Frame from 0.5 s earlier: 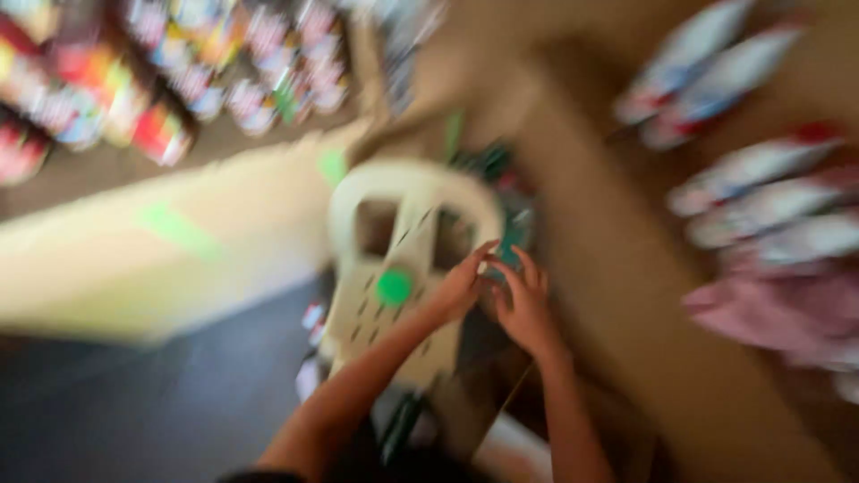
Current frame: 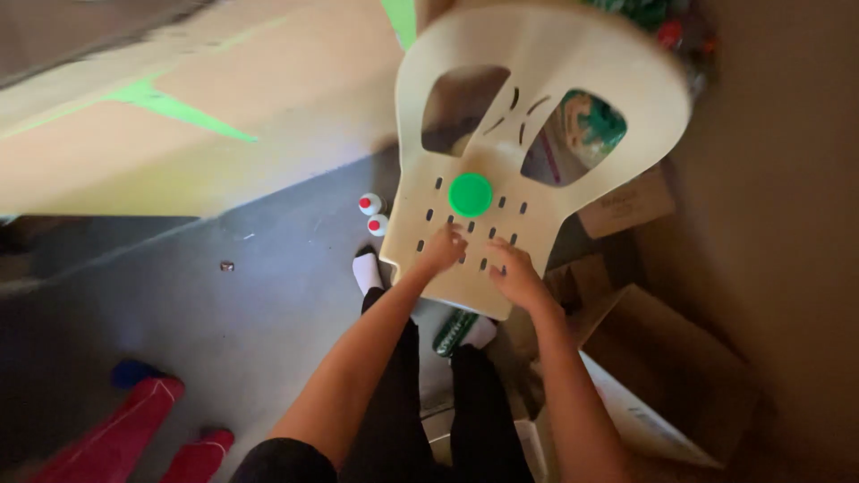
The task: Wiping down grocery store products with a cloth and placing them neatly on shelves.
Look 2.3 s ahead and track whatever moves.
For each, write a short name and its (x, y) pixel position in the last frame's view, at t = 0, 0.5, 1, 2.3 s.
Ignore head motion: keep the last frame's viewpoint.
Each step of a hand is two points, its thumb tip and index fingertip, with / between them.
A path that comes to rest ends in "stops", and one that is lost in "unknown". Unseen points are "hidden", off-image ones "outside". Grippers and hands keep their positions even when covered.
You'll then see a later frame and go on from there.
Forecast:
jar with green lid: (470, 196) (463, 197) (540, 305) outside
left hand: (463, 243)/(461, 227) (455, 209)/(447, 211) (513, 303)/(504, 292) outside
right hand: (490, 268)/(487, 244) (464, 263)/(465, 246) (555, 305)/(561, 284) outside

